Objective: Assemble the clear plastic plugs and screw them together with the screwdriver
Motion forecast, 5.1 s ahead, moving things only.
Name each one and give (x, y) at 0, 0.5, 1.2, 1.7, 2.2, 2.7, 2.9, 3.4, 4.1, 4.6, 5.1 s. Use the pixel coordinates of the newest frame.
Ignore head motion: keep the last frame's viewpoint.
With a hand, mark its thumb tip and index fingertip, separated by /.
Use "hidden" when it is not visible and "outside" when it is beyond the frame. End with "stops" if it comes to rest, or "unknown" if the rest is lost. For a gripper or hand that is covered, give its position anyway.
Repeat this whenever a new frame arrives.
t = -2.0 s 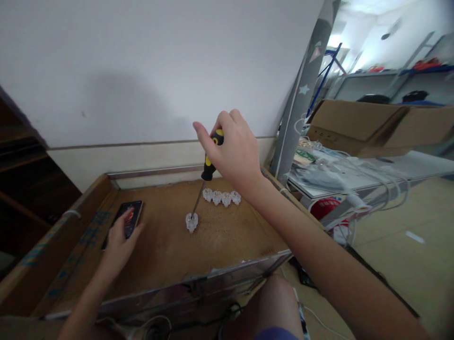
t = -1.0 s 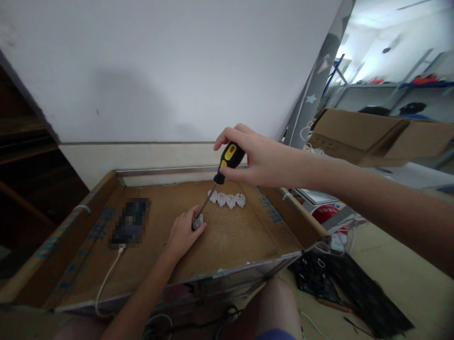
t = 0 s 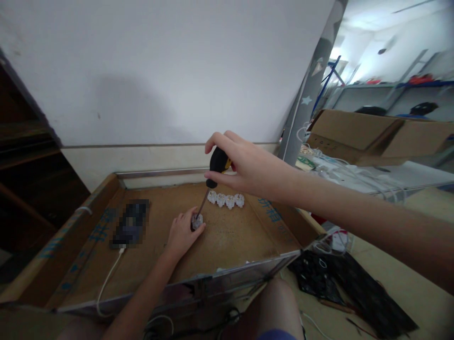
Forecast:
black and yellow screwdriver: (213, 179) (214, 177) (217, 174) (212, 178) (208, 179) (210, 179) (212, 179) (208, 181) (208, 178) (211, 177) (204, 170)
clear plastic plug: (197, 222) (196, 221) (196, 220) (196, 219) (196, 218) (197, 218) (197, 219) (196, 219) (205, 216) (205, 216) (199, 217)
left hand: (202, 223)/(198, 209) (203, 223)/(198, 208) (201, 223)/(198, 207) (201, 222)/(197, 208) (202, 222)/(197, 208) (202, 222)/(197, 207) (202, 222)/(198, 208) (202, 222)/(197, 208) (128, 226)/(116, 217) (150, 216)/(140, 203) (200, 223)/(199, 210)
right hand: (212, 174)/(206, 156) (220, 169)/(213, 159) (222, 163)/(215, 153) (216, 168)/(210, 159) (211, 172)/(203, 164) (214, 172)/(206, 164) (214, 171)/(206, 163) (211, 172)/(201, 163) (202, 158)/(195, 153) (196, 139)/(203, 153) (190, 143)/(201, 144)

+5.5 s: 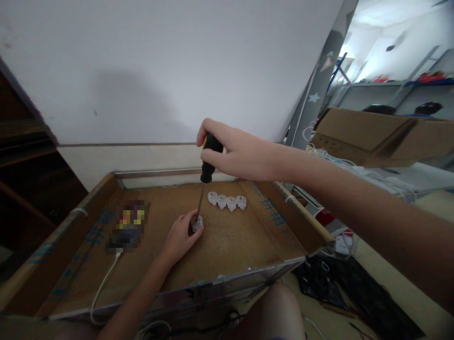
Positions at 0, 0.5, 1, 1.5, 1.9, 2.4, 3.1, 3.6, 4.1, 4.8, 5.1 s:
black and yellow screwdriver: (206, 175) (206, 177) (208, 179) (208, 178) (210, 180) (211, 178) (210, 183) (210, 182) (210, 182) (208, 183) (206, 186)
right hand: (202, 153)/(200, 146) (202, 162)/(198, 146) (208, 163)/(204, 148) (208, 164)/(204, 149) (211, 167)/(206, 152) (213, 165)/(208, 150) (213, 174)/(205, 157) (212, 172)/(207, 156) (213, 171)/(206, 154) (207, 176)/(200, 161) (203, 183)/(196, 171)

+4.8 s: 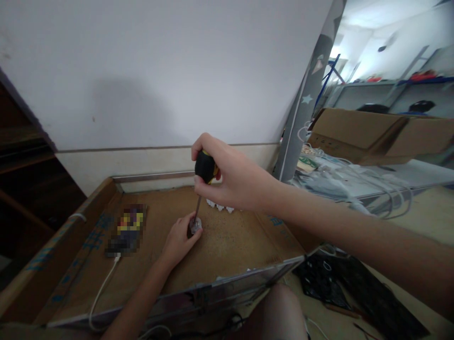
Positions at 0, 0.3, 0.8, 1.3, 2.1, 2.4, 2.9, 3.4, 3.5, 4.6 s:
black and yellow screwdriver: (201, 185) (199, 187) (202, 184) (201, 183) (204, 181) (204, 183) (205, 176) (201, 176) (201, 173) (206, 175)
left hand: (199, 228)/(197, 214) (199, 228)/(198, 215) (199, 228)/(198, 214) (199, 228)/(196, 213) (137, 233)/(127, 223) (120, 237)/(113, 228) (148, 226)/(140, 214) (198, 229)/(196, 215) stops
right hand: (201, 178)/(193, 163) (197, 185)/(189, 173) (192, 168)/(195, 153) (197, 169)/(190, 167) (193, 169)/(192, 151) (173, 146)/(189, 155) (195, 143)/(199, 140) (181, 125)/(197, 139) (188, 132)/(191, 130) (193, 145)/(204, 147)

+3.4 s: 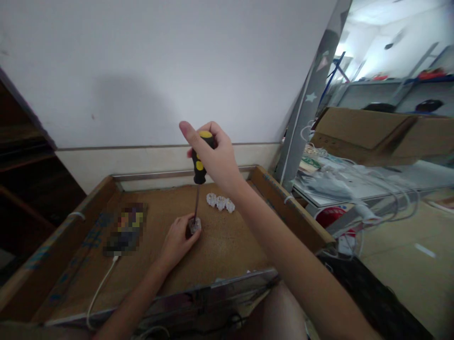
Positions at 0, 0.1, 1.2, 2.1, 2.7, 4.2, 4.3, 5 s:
black and yellow screwdriver: (199, 176) (199, 173) (205, 175) (207, 175) (205, 174) (246, 183) (245, 184) (226, 185)
clear plastic plug: (195, 225) (195, 225) (192, 227) (193, 226) (193, 225) (190, 218) (184, 218) (199, 231)
left hand: (198, 229)/(196, 215) (199, 229)/(196, 215) (199, 229)/(196, 213) (199, 229)/(196, 213) (199, 230)/(196, 213) (187, 222)/(193, 211) (188, 222)/(188, 210) (202, 230)/(197, 224)
right hand: (179, 123)/(196, 137) (186, 131)/(189, 129) (191, 143)/(203, 146) (195, 145)/(204, 147) (192, 144)/(202, 146) (247, 146)/(255, 152) (247, 146)/(255, 153) (222, 151)/(230, 156)

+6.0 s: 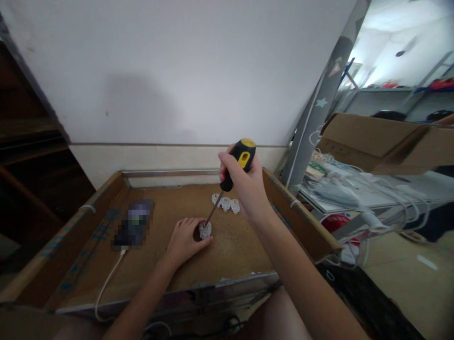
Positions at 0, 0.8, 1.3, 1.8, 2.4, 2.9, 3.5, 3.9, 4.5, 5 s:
black and yellow screwdriver: (228, 182) (233, 181) (236, 179) (243, 176) (248, 239) (240, 233) (240, 233) (240, 233) (240, 233) (244, 233)
left hand: (210, 237)/(206, 222) (210, 237)/(206, 222) (210, 237)/(205, 222) (195, 220)/(196, 213) (132, 218)/(122, 210) (127, 223)/(125, 214) (129, 232)/(127, 211) (130, 224)/(126, 214) (128, 222)/(123, 212) (204, 236)/(211, 222)
right hand: (219, 151)/(227, 157) (228, 148)/(235, 154) (231, 143)/(239, 150) (257, 138)/(260, 146) (256, 255)/(260, 248) (248, 248)/(248, 242) (247, 248)/(247, 241) (247, 248)/(246, 241) (247, 248)/(246, 241) (255, 248)/(251, 239)

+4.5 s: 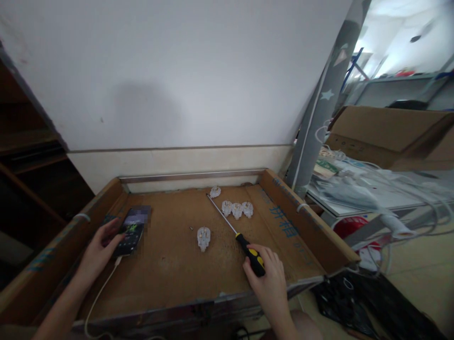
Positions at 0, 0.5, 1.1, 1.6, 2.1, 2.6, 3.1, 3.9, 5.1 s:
clear plastic plug: (204, 238) (208, 236) (208, 232) (213, 231) (208, 233) stops
clear plastic plug cover: hidden hidden hidden hidden hidden (194, 225) (194, 225) (200, 219) (203, 217)
left hand: (123, 230)/(119, 220) (202, 245)/(210, 229) (213, 250)/(211, 223) (211, 249)/(211, 219) (208, 240)/(205, 212) (115, 232)/(111, 224) (126, 236)/(117, 225) (198, 224)/(200, 218) (196, 220)/(197, 219)
right hand: (249, 258)/(247, 249) (258, 258)/(253, 248) (210, 236)/(209, 228) (208, 232)/(208, 225) (207, 212)/(204, 208) (206, 216)/(204, 211) (204, 214)/(204, 215) (203, 219)/(203, 216) (201, 215)/(203, 207)

